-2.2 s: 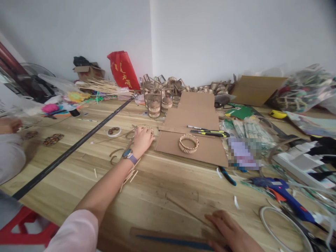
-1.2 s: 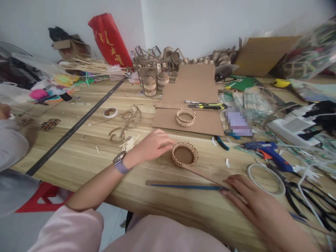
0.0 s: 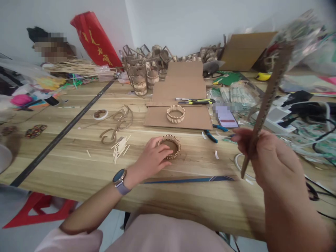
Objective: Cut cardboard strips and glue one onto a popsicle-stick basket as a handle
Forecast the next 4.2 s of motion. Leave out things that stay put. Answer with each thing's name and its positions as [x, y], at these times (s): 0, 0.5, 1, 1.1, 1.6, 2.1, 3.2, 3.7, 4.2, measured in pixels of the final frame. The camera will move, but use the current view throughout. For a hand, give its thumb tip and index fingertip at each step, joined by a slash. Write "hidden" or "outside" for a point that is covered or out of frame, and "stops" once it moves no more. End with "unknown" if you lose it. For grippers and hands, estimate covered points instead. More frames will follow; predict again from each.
round popsicle-stick basket: [170, 146] [165, 143] [162, 143] [159, 143] [157, 141] [154, 138] [154, 138] [158, 139] [158, 139]
round popsicle-stick basket: [176, 113] [176, 113] [176, 113] [175, 115] [189, 136] [187, 139] [184, 141] stops
long plain brown cardboard strip: [267, 105] [275, 103] [180, 116] [177, 117] [194, 127] [196, 142] [251, 119] [195, 110] [161, 95]
left hand: [169, 161]/[171, 153] [154, 147]/[160, 150] [152, 148]/[156, 150] [147, 146]/[154, 148] [159, 157]/[161, 149] [150, 147]/[154, 147] [145, 146]/[152, 140] [156, 150]/[162, 146] [159, 154]/[158, 147]
right hand: [257, 132]/[232, 135] [248, 123]/[243, 127] [179, 122]/[177, 121] [178, 122]/[177, 121] [189, 130]/[193, 134] [199, 145]/[192, 147] [227, 117]/[216, 121] [177, 122]/[183, 131] [142, 134]/[154, 133]

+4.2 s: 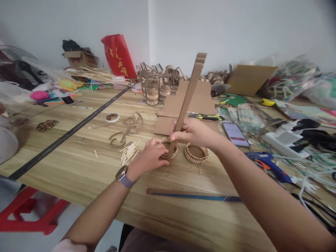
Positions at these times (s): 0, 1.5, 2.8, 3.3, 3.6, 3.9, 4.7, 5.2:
round popsicle-stick basket: [169, 148] [165, 148] [171, 150] stops
long plain brown cardboard strip: [187, 104] [181, 104] [157, 104] [166, 108] [167, 112] [167, 114] [152, 101] [150, 98]
blue hot glue gun: [265, 160] [265, 160] [262, 159] [283, 148] [275, 152] [237, 171] outside outside
left hand: [168, 164]/[167, 156] [160, 154]/[164, 156] [165, 159]/[166, 160] [168, 160]/[166, 161] [169, 160]/[166, 161] [170, 162]/[169, 163] [168, 161]/[165, 160] [167, 161]/[165, 159]
right hand: [165, 137]/[173, 139] [168, 148]/[170, 150] [265, 166]/[274, 173] [288, 163]/[288, 161] [272, 167]/[273, 162] [226, 180]/[229, 184] outside outside

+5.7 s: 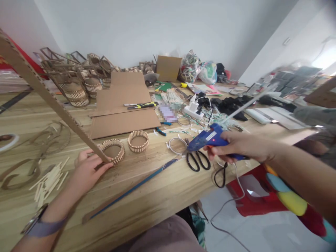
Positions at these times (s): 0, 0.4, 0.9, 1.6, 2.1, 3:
long plain brown cardboard strip: [55, 105] [56, 106] [9, 126] [114, 130] [161, 131] [157, 105]
blue hot glue gun: [214, 141] [204, 161] [162, 163] [159, 170] [159, 173] [163, 166]
left hand: [112, 163]/[111, 162] [112, 162]/[112, 162] [111, 163]/[110, 152] unknown

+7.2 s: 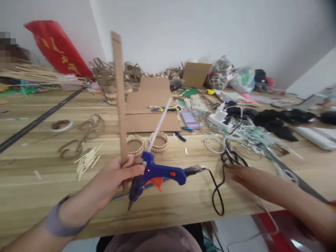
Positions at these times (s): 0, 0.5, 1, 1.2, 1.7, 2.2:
long plain brown cardboard strip: [121, 109] [175, 118] [119, 118] [115, 110] [127, 104] [117, 104]
blue hot glue gun: [151, 173] [173, 189] [169, 167] [168, 160] [165, 153] [164, 157]
left hand: [148, 170]/[124, 170] [172, 177]/[148, 176] [122, 139]/[123, 143] [129, 141]/[131, 142] [130, 143]/[132, 144] [130, 152]/[132, 150]
right hand: [226, 169]/[224, 170] [171, 205]/[170, 204] unknown

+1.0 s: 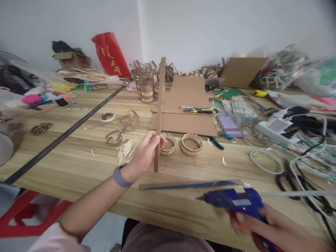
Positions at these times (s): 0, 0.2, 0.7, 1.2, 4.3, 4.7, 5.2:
long plain brown cardboard strip: [160, 115] [156, 108] [167, 103] [155, 102] [165, 116] [177, 102] [206, 111]
blue hot glue gun: [208, 175] [206, 168] [201, 159] [198, 162] [201, 171] [196, 166] [195, 166]
left hand: [160, 136]/[160, 140] [165, 139]/[166, 141] [165, 141]/[166, 142] [163, 150]/[164, 148] [171, 146]/[176, 151] [160, 146]/[167, 145] [164, 153]/[171, 148]

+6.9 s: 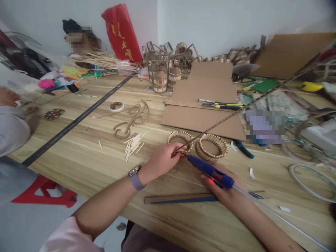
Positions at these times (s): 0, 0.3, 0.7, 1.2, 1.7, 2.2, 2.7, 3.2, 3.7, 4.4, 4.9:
blue hot glue gun: [214, 174] [214, 174] [215, 174] [215, 174] [215, 174] [217, 175] [211, 173] [210, 173] [213, 174] [206, 174] [207, 174]

